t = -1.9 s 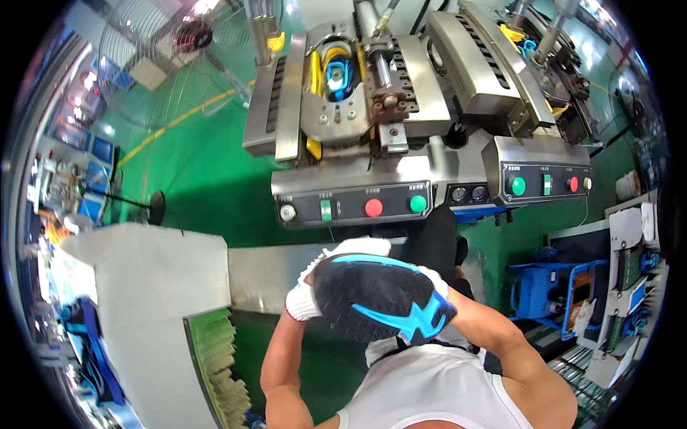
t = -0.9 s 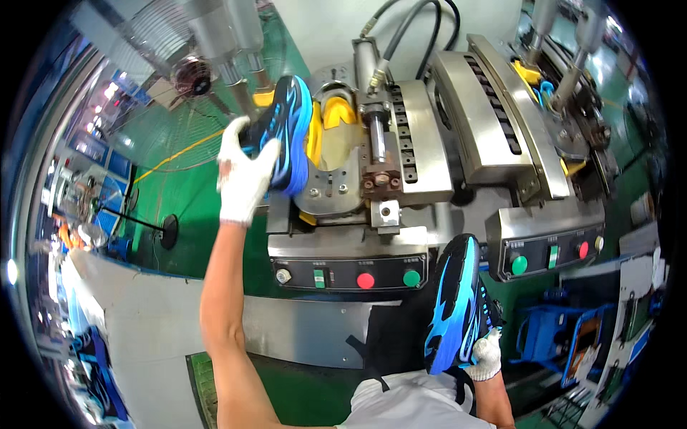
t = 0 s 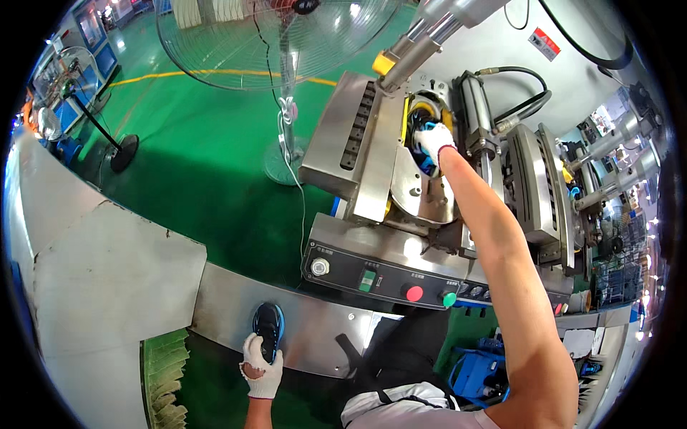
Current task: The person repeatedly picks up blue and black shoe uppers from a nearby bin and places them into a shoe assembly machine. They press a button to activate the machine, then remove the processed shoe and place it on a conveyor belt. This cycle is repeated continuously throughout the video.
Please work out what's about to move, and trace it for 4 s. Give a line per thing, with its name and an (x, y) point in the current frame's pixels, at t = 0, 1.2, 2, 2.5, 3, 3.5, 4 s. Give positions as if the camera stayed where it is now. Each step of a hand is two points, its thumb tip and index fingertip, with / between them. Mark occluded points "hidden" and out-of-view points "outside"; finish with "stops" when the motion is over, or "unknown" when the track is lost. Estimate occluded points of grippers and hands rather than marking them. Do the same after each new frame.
blue and black sneaker: (424, 139) (446, 138) (446, 138) hidden hidden hidden hidden
blue and black sneaker: (267, 332) (356, 354) (527, 392) (582, 363) hidden hidden hidden
left hand: (276, 355)/(258, 341) (358, 342)/(348, 336) (492, 399)/(508, 388) (440, 379)/(448, 365) (346, 374)/(338, 362) outside outside
right hand: (413, 130)/(422, 129) (417, 363)/(433, 319) (500, 402)/(510, 397) (576, 363)/(572, 368) (541, 361)/(538, 361) (474, 329)/(482, 316) (487, 327)/(494, 310)

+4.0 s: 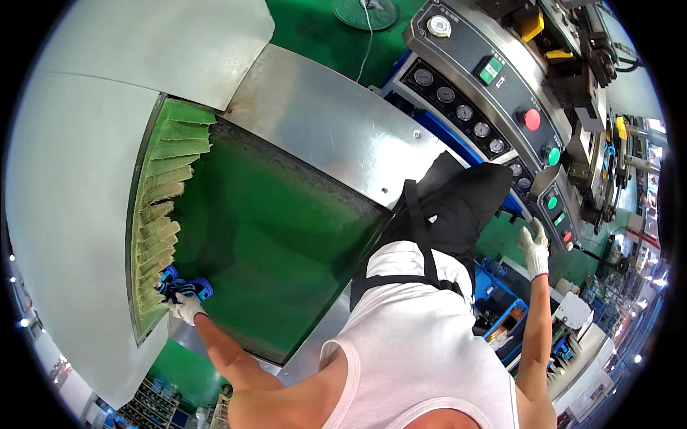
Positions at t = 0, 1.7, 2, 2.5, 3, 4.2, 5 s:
blue and black sneaker: (185, 287) (550, 269) (539, 268) (611, 240) (607, 150) (642, 218) (642, 218)
blue and black sneaker: hidden (586, 128) (590, 126) (591, 229) (532, 193) (519, 214) (512, 389)
left hand: (175, 293)/(169, 300) (605, 142)/(608, 129) (614, 137)/(617, 130) (575, 212)/(585, 211) (482, 204)/(498, 198) (496, 206)/(509, 200) (512, 339)/(529, 339)
right hand: (524, 230)/(533, 219) (523, 287)/(513, 266) (517, 288)/(505, 272) (589, 246)/(586, 246) (600, 142)/(602, 151) (538, 180)/(559, 175) (500, 371)/(505, 375)

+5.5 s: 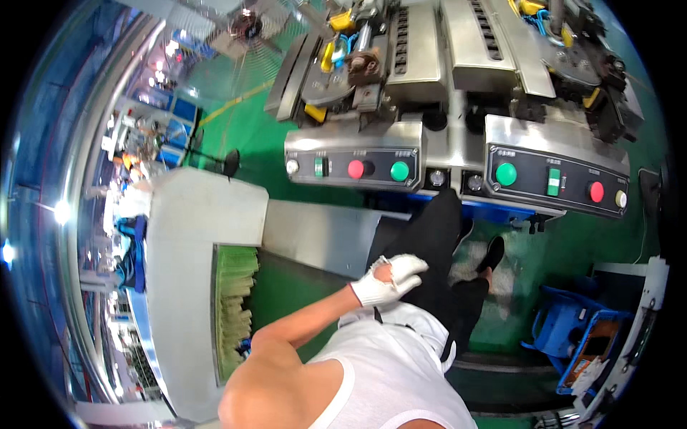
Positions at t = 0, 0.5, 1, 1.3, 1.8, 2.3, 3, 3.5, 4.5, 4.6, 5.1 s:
blue and black sneaker: (342, 49) (342, 49) (342, 49) (342, 49) (342, 49) (342, 49) (342, 49) (350, 62) (306, 233) stops
blue and black sneaker: (246, 346) (246, 346) (251, 347) (256, 353) (264, 336) (280, 294) (382, 223) (449, 232) (367, 58) (377, 57) (356, 61)
left hand: (417, 282)/(423, 267) (313, 289)/(308, 283) (255, 349)/(251, 354) (250, 351)/(257, 363) (277, 344)/(258, 347) (286, 299)/(282, 297) (346, 84)/(334, 59) (353, 44)/(333, 35) (310, 250)/(298, 238) stops

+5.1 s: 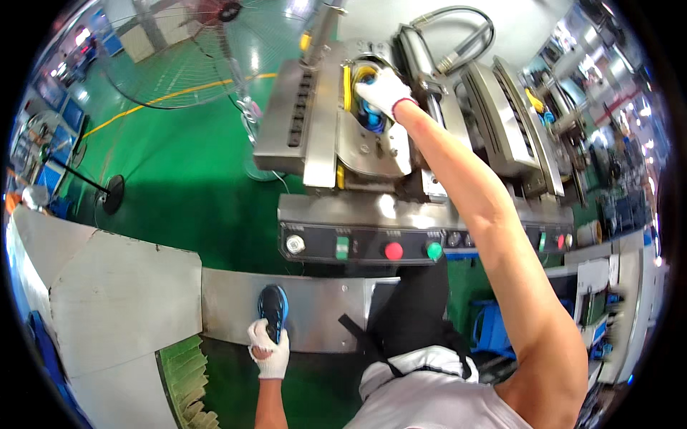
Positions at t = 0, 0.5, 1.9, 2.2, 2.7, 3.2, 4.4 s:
blue and black sneaker: (273, 313) (299, 332) hidden hidden hidden hidden (612, 296)
blue and black sneaker: (371, 107) (385, 102) stops
blue and black sneaker: hidden hidden outside outside outside outside (543, 311)
left hand: (283, 333)/(265, 322) (282, 331)/(265, 314) (385, 332)/(379, 319) (296, 372)/(282, 367) outside outside (515, 305)/(534, 279)
right hand: (358, 91)/(371, 82) (397, 272)/(404, 237) (579, 306)/(577, 305) (504, 304)/(495, 306) (484, 276)/(484, 279) (532, 282)/(533, 278) (481, 320)/(481, 299)

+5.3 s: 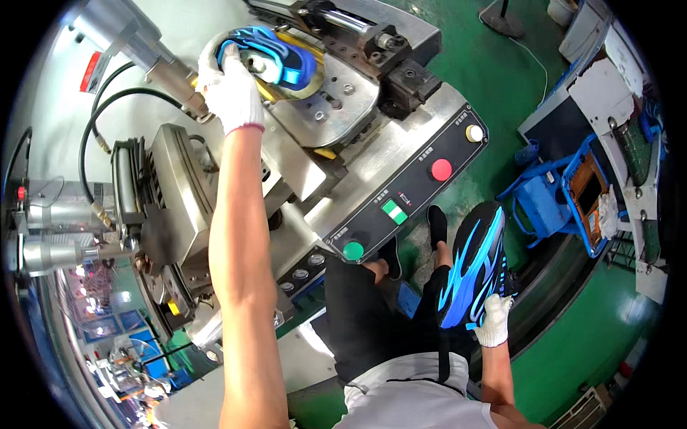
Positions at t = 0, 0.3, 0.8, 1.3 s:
blue and black sneaker: (268, 59) (262, 321) (320, 333) (323, 329)
blue and black sneaker: (477, 268) (465, 206) (284, 70) (284, 69)
left hand: (229, 54)/(222, 44) (285, 304)/(287, 303) (347, 350)/(356, 340) (348, 351)/(356, 342)
right hand: (485, 293)/(490, 283) (490, 222)/(493, 199) (281, 62)/(293, 41) (285, 69)/(298, 54)

